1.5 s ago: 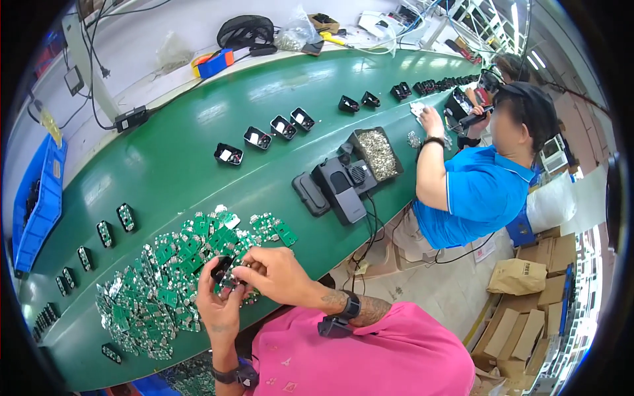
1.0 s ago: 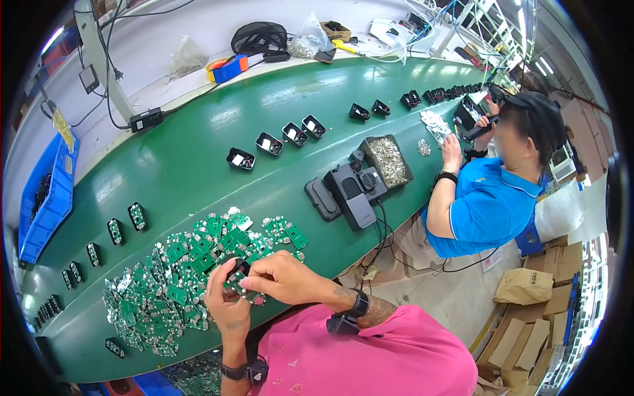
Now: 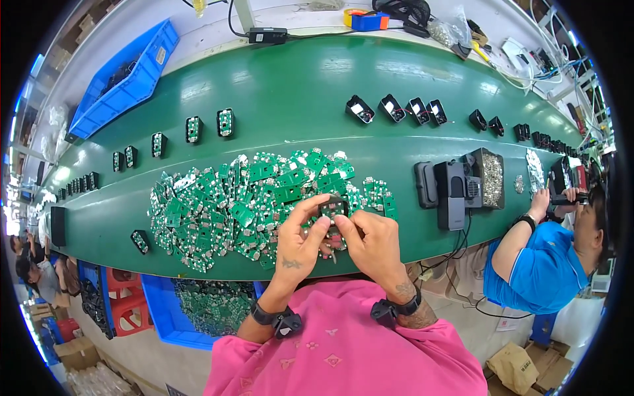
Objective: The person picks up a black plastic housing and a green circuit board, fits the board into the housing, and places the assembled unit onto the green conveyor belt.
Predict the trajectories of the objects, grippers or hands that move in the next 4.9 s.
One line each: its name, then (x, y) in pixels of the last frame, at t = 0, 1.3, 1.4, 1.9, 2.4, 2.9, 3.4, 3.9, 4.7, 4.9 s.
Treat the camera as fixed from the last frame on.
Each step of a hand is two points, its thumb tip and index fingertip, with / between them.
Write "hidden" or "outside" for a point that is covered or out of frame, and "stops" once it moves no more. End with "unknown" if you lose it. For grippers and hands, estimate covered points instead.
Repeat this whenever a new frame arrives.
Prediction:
black housing with green circuit board: (334, 216) (252, 117) (250, 117) (235, 119) stops
black plastic housing: (361, 110) (361, 110) (361, 110) (357, 111) (318, 240) (289, 228) (329, 222) (311, 224) (326, 221) (333, 226)
green circuit board: hidden hidden hidden hidden hidden (384, 190) (362, 227) (322, 235) (324, 234) (329, 234)
left hand: (325, 221)/(325, 194) outside outside (318, 393)/(349, 388) (330, 256)/(327, 230) (295, 234)/(299, 237) (334, 227)/(342, 222) (323, 244)/(324, 223) (332, 239)/(324, 204) (340, 241)/(336, 210)
right hand: (341, 219)/(351, 226) (267, 112)/(268, 101) (266, 110)/(272, 98) (359, 125)/(371, 110) (331, 252)/(339, 246) (385, 204)/(393, 203) (375, 221)/(367, 216) (331, 231)/(326, 217) (328, 235)/(331, 228) (333, 231)/(336, 227)

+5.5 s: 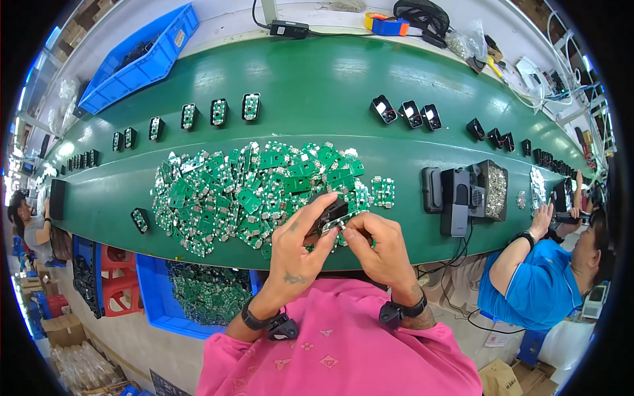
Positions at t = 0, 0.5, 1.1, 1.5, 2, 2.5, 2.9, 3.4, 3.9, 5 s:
black plastic housing: (330, 211) (323, 212) (362, 215) (360, 214) (332, 205) (327, 203) (332, 204) (285, 109) (279, 101) (279, 101)
green circuit board: (335, 226) (328, 228) (363, 226) (364, 218) (332, 208) (328, 205) (332, 206) (285, 109) (279, 100) (279, 100)
black plastic housing: (383, 110) (383, 110) (383, 110) (383, 110) (383, 110) (383, 110) (383, 110) (383, 110) (367, 105) (317, 205)
left hand: (333, 230)/(329, 193) (327, 236)/(334, 200) (314, 228)/(304, 194) (322, 235)/(314, 198) (316, 219)/(321, 186) (314, 211)/(313, 188) (314, 211)/(315, 193) (274, 207)/(272, 191) (300, 214)/(298, 197) (321, 228)/(322, 225)
right hand: (347, 232)/(351, 232) (343, 235)/(348, 234) (330, 220)/(336, 220) (332, 226)/(333, 225) (334, 221)/(339, 229) (330, 214)/(338, 217) (328, 213)/(325, 186) (299, 113)/(300, 100) (366, 116)/(376, 99) (367, 210)/(375, 186)

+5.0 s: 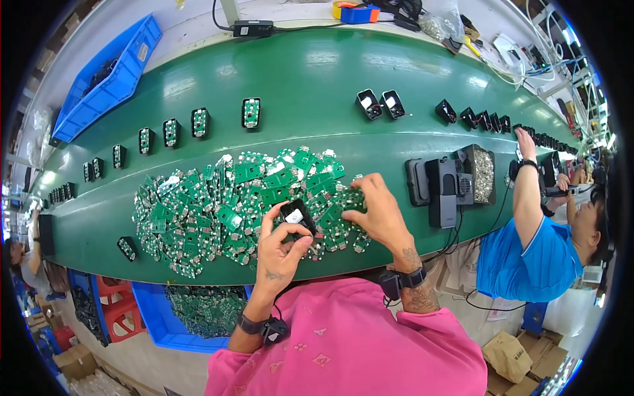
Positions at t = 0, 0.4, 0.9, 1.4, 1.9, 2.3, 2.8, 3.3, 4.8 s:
black plastic housing: (297, 218) (299, 208) (309, 209) (314, 213) (316, 214) (329, 218) (320, 216) (319, 214) (309, 219)
green circuit board: hidden (346, 232) (325, 228) (317, 226) (320, 224) (326, 227) (321, 223) (322, 227) (315, 234)
left hand: (305, 237)/(306, 233) (307, 227)/(306, 227) (313, 232)/(310, 231) (319, 240)/(304, 192) (319, 233)/(310, 194) (331, 234)/(323, 201) (328, 234)/(319, 200) (318, 236)/(311, 194) (312, 241)/(309, 205)
right hand: (351, 210)/(357, 185) (353, 221)/(357, 214) (334, 223)/(337, 220) (331, 219)/(338, 220) (332, 221)/(338, 218) (327, 236)/(322, 226) (340, 222)/(338, 218) (337, 236)/(338, 236) (329, 234)/(330, 239)

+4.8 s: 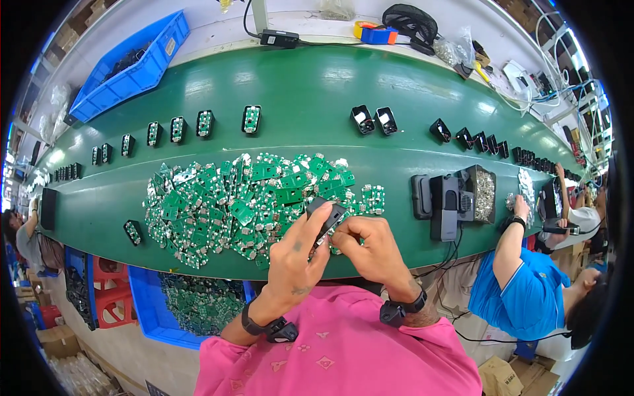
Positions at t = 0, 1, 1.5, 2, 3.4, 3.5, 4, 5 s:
black plastic housing: (326, 216) (323, 217) (318, 214) (313, 217) (273, 118) stops
green circuit board: (327, 234) (322, 221) (318, 219) (312, 221) (273, 118) stops
black plastic housing: (363, 120) (363, 120) (363, 120) (363, 120) (351, 117) (350, 117) (316, 227) (336, 222)
left hand: (324, 240)/(326, 205) (315, 231)/(308, 195) (293, 223)/(301, 194) (298, 224)/(297, 204) (275, 226)/(273, 210) (284, 224)/(283, 207) (321, 247)/(307, 206) (329, 245)/(342, 234)
right hand: (340, 235)/(340, 241) (323, 223)/(328, 236) (316, 228)/(323, 236) (314, 227)/(325, 232) (335, 133)/(328, 97) (362, 133)/(348, 100) (336, 248)/(337, 196) (359, 229)/(359, 230)

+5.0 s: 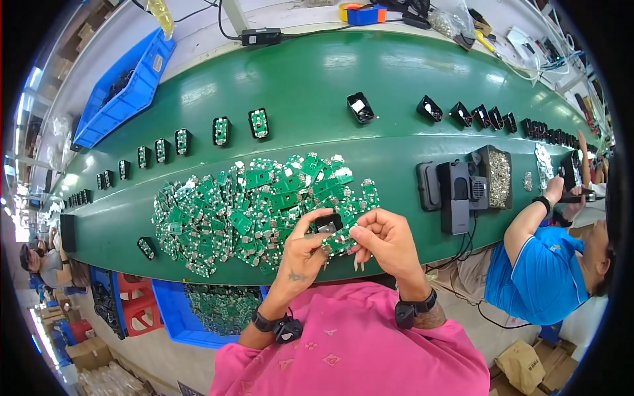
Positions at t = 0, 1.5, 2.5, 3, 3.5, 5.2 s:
black plastic housing: (328, 226) (313, 222) (306, 225) (314, 230) (325, 231) (291, 227)
green circuit board: (340, 241) (317, 235) (314, 240) (316, 237) (329, 238) (291, 229)
left hand: (327, 247)/(339, 234) (325, 232)/(318, 202) (320, 240)/(325, 215) (315, 241)/(302, 200) (321, 237)/(303, 194) (300, 213)/(303, 196)
right hand: (354, 230)/(355, 229) (341, 236)/(342, 234) (332, 236)/(339, 238) (324, 224)/(329, 221) (330, 214)/(336, 223) (315, 215)/(309, 191)

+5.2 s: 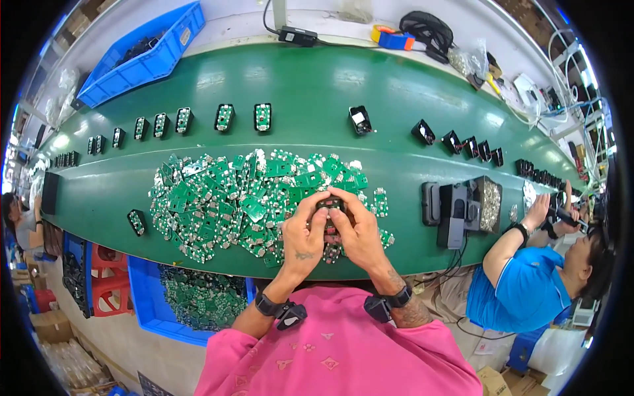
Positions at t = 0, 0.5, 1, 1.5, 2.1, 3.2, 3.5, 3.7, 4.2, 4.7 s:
black plastic housing: (331, 213) (291, 117) (280, 117) stops
green circuit board: (331, 215) (290, 116) (280, 117) stops
black plastic housing: (360, 120) (360, 120) (359, 116) (339, 228) (337, 232) (318, 234) (319, 233) (329, 230) (338, 221) (337, 216)
green circuit board: hidden hidden hidden hidden (380, 234) (336, 252) (334, 252) (336, 242) (340, 233) (342, 227)
left hand: (323, 207)/(327, 191) (286, 211)/(284, 197) (303, 218)/(297, 199) (341, 248)/(343, 215) (342, 255)/(343, 227) (326, 258)/(326, 252) (330, 254)/(329, 248) (334, 256)/(324, 211) (341, 241)/(334, 206) (338, 237)/(332, 203)
right hand: (336, 211)/(334, 187) (299, 113)/(301, 105) (355, 129)/(373, 123) (338, 246)/(345, 237) (385, 240)/(389, 218) (346, 248)/(346, 243) (342, 248)/(342, 243) (345, 238)/(347, 233) (340, 245)/(336, 236) (353, 235)/(354, 231)

